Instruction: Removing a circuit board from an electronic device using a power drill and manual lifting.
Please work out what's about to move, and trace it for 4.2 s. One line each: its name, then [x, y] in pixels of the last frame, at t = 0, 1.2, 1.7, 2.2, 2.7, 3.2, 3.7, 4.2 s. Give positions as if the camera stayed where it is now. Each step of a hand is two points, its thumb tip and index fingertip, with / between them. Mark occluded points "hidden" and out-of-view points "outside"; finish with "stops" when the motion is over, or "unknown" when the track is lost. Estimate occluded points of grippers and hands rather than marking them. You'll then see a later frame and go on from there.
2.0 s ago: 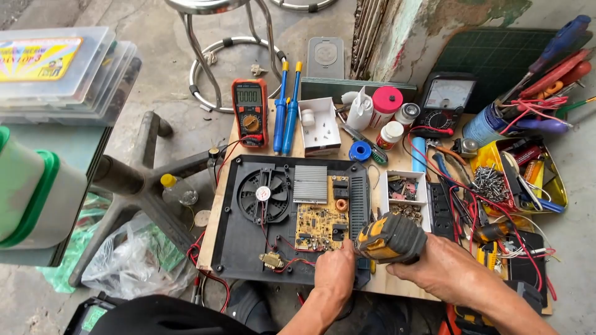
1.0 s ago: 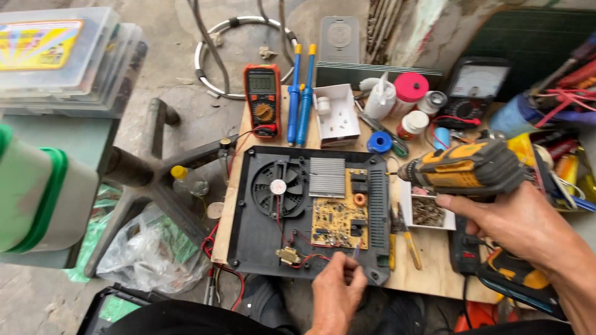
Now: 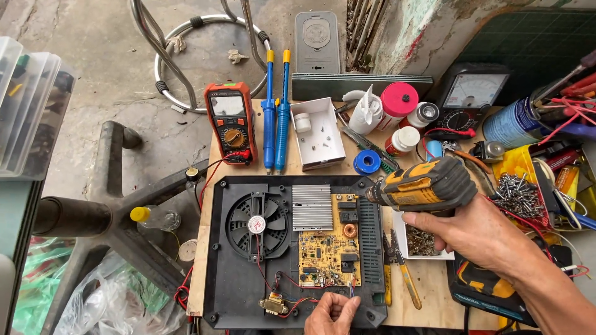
yellow and black cordless drill: [430, 189] [403, 186] [402, 186] [445, 182] [459, 183] [469, 181] [475, 205] [380, 303]
left hand: [358, 297]/[351, 309] [329, 195]/[333, 181] [348, 212]/[349, 194] [355, 189]/[348, 202] [346, 191]/[350, 199] [353, 194]/[347, 190] [309, 143]/[309, 140] [294, 296]/[297, 285]
right hand: [404, 215]/[410, 213] [390, 217]/[396, 199] [389, 212]/[405, 185] [423, 209]/[427, 182] [436, 208]/[436, 175] [443, 206]/[438, 175] [447, 234]/[441, 195] outside/[349, 299]

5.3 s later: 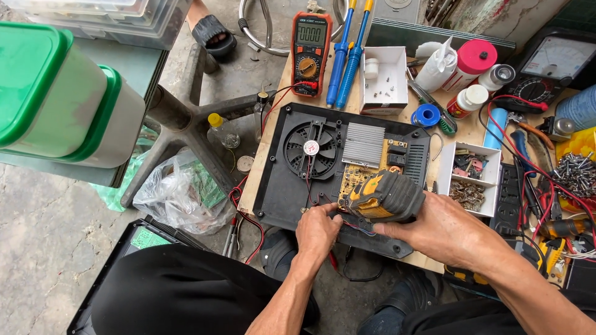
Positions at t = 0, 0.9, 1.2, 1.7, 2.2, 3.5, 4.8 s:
yellow and black cordless drill: [389, 198] [373, 203] [362, 206] [354, 200] [362, 197] [360, 202] [544, 164]
left hand: [336, 219]/[337, 205] [337, 221]/[340, 205] [337, 218]/[338, 222] [340, 221]/[330, 206] [340, 218]/[335, 205] [334, 209]/[327, 201] [343, 178]/[341, 183]
right hand: [376, 228]/[378, 206] [367, 234]/[370, 193] [373, 232]/[355, 199] [365, 226]/[360, 204] [362, 228]/[368, 203] [358, 235]/[366, 209] [483, 191]/[482, 154]

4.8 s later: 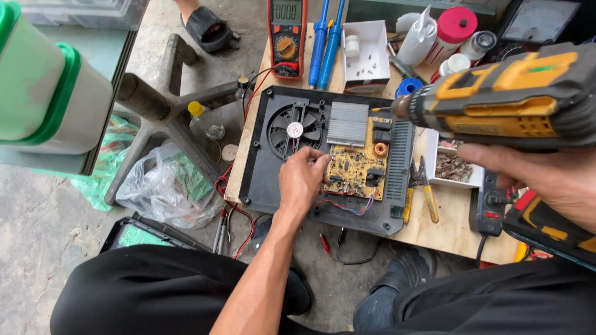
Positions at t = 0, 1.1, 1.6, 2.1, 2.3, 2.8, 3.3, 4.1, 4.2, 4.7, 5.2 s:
yellow and black cordless drill: [521, 112] hidden hidden outside outside outside outside [583, 243] [575, 238] [547, 216] [570, 218]

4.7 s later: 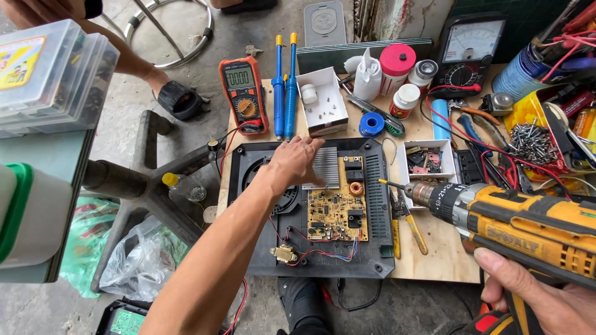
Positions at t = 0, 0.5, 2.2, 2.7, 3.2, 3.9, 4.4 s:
yellow and black cordless drill: [526, 233] [551, 229] hidden hidden [545, 176] [508, 188] [501, 180]
black cooker base with fan and circuit board: [309, 207] [309, 207] [300, 211] [290, 225] stops
left hand: [326, 187]/[323, 138] [268, 284]/[273, 289] [258, 269]/[247, 279] [237, 269]/[225, 271] [226, 263]/[234, 278] [280, 263]/[276, 252] [294, 277]/[292, 262]
right hand: [480, 252]/[483, 285] [516, 246]/[498, 241] unknown

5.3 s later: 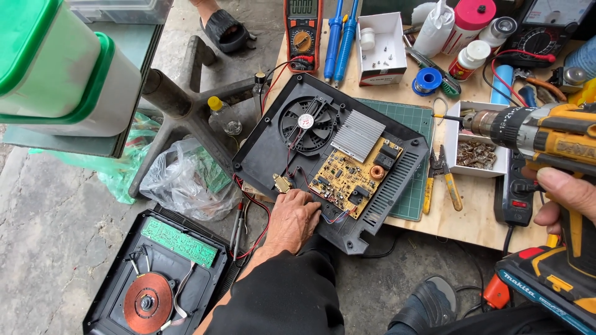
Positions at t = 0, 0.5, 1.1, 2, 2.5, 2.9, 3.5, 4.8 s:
yellow and black cordless drill: [563, 149] [580, 149] [586, 155] [592, 161] [592, 163] outside outside outside
left hand: [321, 212]/[319, 207] [320, 213]/[320, 199] [320, 215]/[321, 197] [321, 216]/[324, 202] [325, 218]/[331, 202] [329, 202]/[327, 201] [329, 198]/[326, 199] [367, 151]/[349, 112]
right hand: [539, 170]/[531, 166] [550, 174]/[533, 172] [551, 177]/[533, 175] [550, 181]/[533, 179] [544, 182]/[537, 183] [544, 182]/[543, 189] [542, 184]/[541, 191] [550, 183]/[546, 181]

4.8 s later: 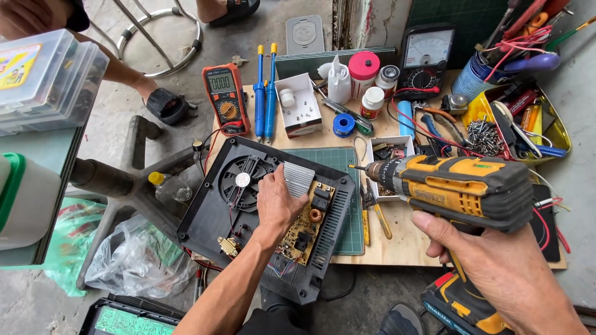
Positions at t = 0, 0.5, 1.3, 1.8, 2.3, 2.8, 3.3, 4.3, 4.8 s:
yellow and black cordless drill: [466, 195] [469, 191] [392, 182] [438, 214] [385, 216] [353, 208] [345, 206] [326, 210] [313, 190]
black cooker base with fan and circuit board: [268, 217] [268, 217] [268, 217] [268, 219] [283, 231] [267, 228] [271, 223] stops
left hand: [303, 197]/[279, 165] [291, 184]/[264, 159] [230, 276]/[205, 274] [251, 274]/[219, 258] [217, 251]/[216, 221] [217, 244]/[206, 222] [239, 256]/[218, 235] [240, 256]/[217, 238] [265, 243]/[254, 215]
right hand: [419, 213]/[421, 211] [420, 210]/[424, 216] [350, 205]/[363, 181] [390, 237]/[394, 229] [351, 244]/[360, 233] [332, 240]/[343, 234] [323, 237]/[330, 218] [320, 242]/[330, 223] [315, 223]/[327, 209]

